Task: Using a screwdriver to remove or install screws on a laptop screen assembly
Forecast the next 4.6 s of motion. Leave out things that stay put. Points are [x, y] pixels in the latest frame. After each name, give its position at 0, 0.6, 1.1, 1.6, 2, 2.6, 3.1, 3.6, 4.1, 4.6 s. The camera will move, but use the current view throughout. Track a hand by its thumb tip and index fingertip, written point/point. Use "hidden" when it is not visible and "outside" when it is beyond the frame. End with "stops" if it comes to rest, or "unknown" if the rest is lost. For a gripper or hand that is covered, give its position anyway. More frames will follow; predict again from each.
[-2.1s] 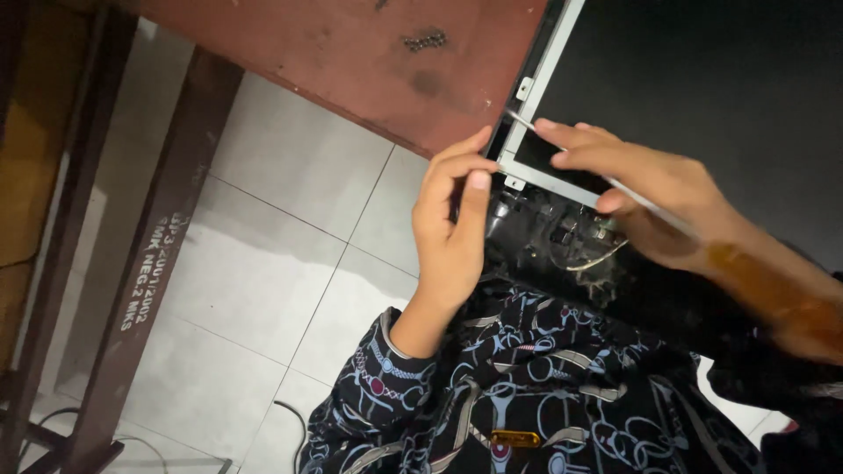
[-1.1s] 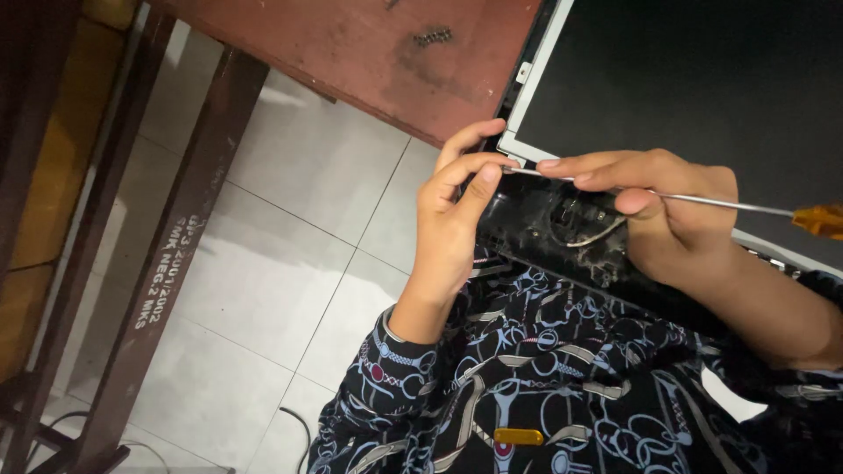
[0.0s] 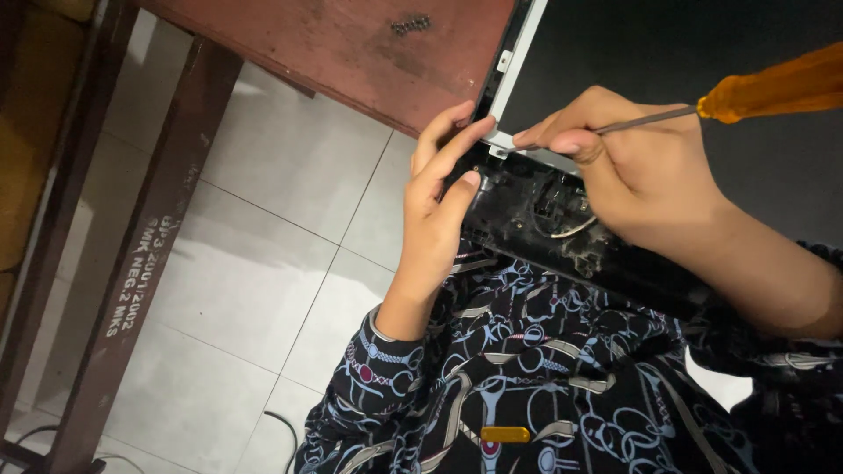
orange-handled screwdriver: [711, 107] [670, 101] [672, 105] [629, 87] [594, 84] [583, 94] [594, 111] [612, 56] [626, 83] [774, 281]
left hand: [474, 170]/[490, 124] [499, 152]/[500, 155] [501, 154]/[511, 150] [499, 153]/[509, 151] [500, 152]/[509, 147] [493, 156]/[506, 146] [500, 156]/[516, 147] [500, 157]/[516, 147] [497, 158]/[516, 157] [488, 165]/[501, 165]
right hand: [562, 123]/[529, 142] [537, 146]/[519, 154] [536, 143]/[515, 145] [537, 139]/[520, 149] [553, 136]/[532, 122] [492, 163]/[522, 131] [513, 163]/[512, 134] [532, 141]/[506, 127] [539, 201]/[513, 64] [774, 331]/[637, 335]

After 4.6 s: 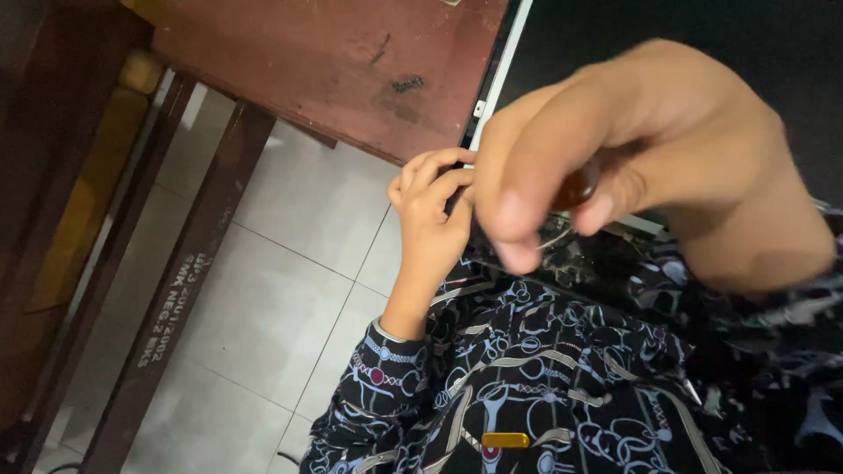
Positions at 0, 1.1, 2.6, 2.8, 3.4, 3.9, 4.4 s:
orange-handled screwdriver: [572, 187] [577, 95] [567, 148] [591, 80] [703, 16] [686, 27] [700, 15]
small dark screw: hidden hidden hidden hidden [459, 122] [460, 127] [477, 113]
left hand: [473, 186]/[483, 185] [480, 181]/[493, 182] [382, 111]/[381, 102] [432, 125]/[424, 118] [457, 129]/[450, 124] [458, 130]/[452, 123] [460, 127]/[476, 112]
right hand: [579, 215]/[514, 227] [648, 123]/outside [552, 178]/outside [508, 139]/[501, 151] [568, 63]/[547, 79] [558, 75]/[539, 88] [562, 65]/[548, 81]

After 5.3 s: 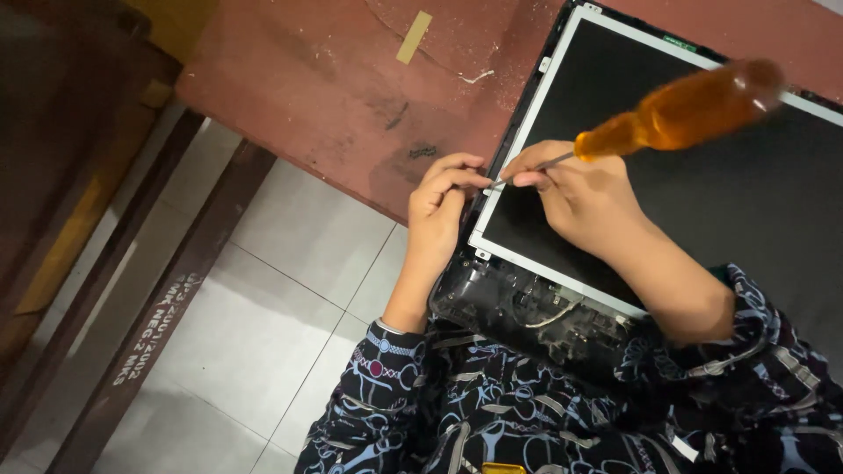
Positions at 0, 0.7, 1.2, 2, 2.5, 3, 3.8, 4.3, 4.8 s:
orange-handled screwdriver: [626, 133] [604, 104] [590, 104] [561, 84] [583, 93] [539, 103] [594, 94] [572, 102] [568, 101]
left hand: [458, 192]/[488, 180] [479, 187]/[489, 180] stops
right hand: [510, 172]/[517, 177] [506, 172]/[506, 174] [506, 171]/[509, 166] [500, 161]/[510, 165] [529, 172]/[524, 165] [498, 167]/[521, 172] [513, 172]/[510, 159] [547, 167]/[483, 126] [519, 155]/[503, 139]

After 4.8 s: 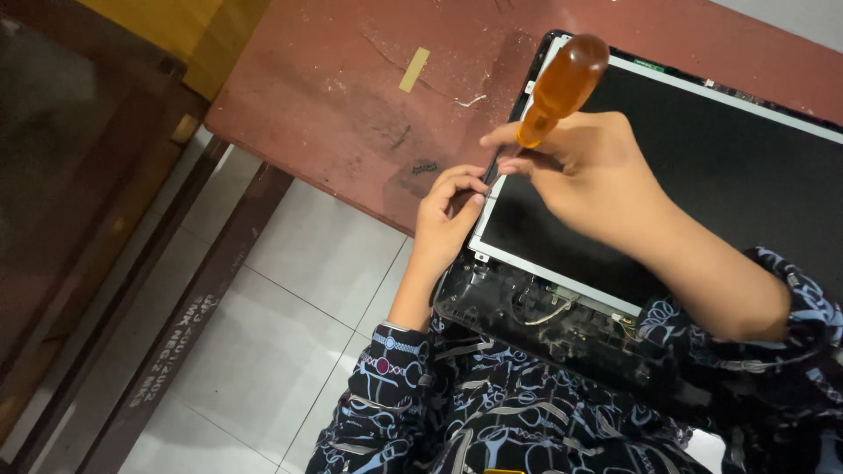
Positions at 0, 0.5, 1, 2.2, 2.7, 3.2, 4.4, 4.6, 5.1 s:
orange-handled screwdriver: [545, 112] [536, 108] [552, 95] [565, 131] [549, 103] [544, 121] [546, 97] [543, 108] [549, 120]
right hand: [507, 160]/[492, 147] [487, 169]/[506, 158] [489, 170]/[501, 165] [525, 184]/[519, 180] [497, 167]/[495, 157] [511, 173]/[488, 158] [497, 165]/[511, 169] [494, 175]/[507, 173] [491, 175]/[515, 176]

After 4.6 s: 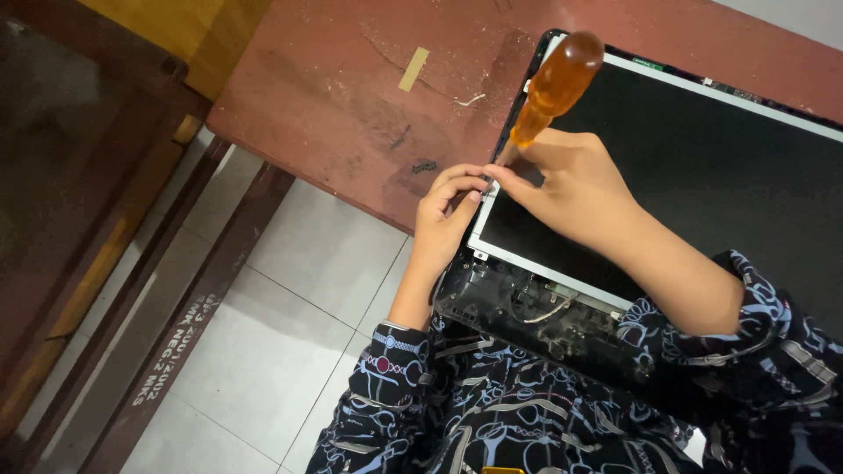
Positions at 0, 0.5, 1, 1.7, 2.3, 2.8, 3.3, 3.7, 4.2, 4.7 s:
orange-handled screwdriver: [541, 107] [548, 119] [528, 105] [522, 116] [538, 131] [553, 157] [557, 134] [559, 120] [537, 142] [528, 106]
right hand: [493, 173]/[506, 172] [490, 174]/[514, 175] [482, 167]/[496, 162] [483, 173]/[501, 168] [489, 181]/[490, 175] [636, 120]/[560, 130] unknown

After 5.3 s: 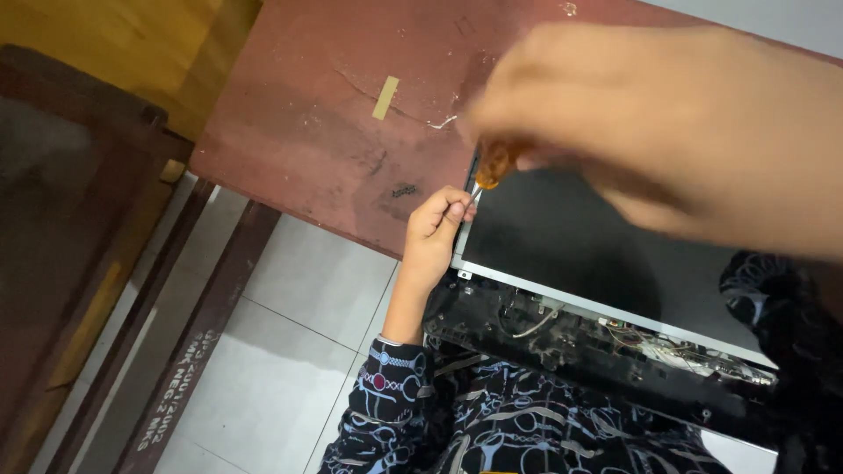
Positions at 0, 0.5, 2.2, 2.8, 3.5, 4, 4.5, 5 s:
orange-handled screwdriver: [494, 163] [496, 138] [521, 128] [484, 162] [522, 142] [492, 143] [485, 148] [577, 193]
left hand: [461, 200]/[470, 213] [460, 221]/[452, 189] [465, 227]/[469, 197] [466, 227]/[470, 199] [468, 227]/[474, 198] [446, 221]/[444, 196] [393, 201]/[384, 196] [394, 196]/[389, 194]
right hand: [556, 140]/[469, 123] [496, 137]/[496, 66] [549, 98]/[505, 48] [492, 141]/[487, 117] [550, 129]/[532, 131] [495, 163]/[455, 125] [442, 194]/[461, 194] [469, 209]/[470, 227]

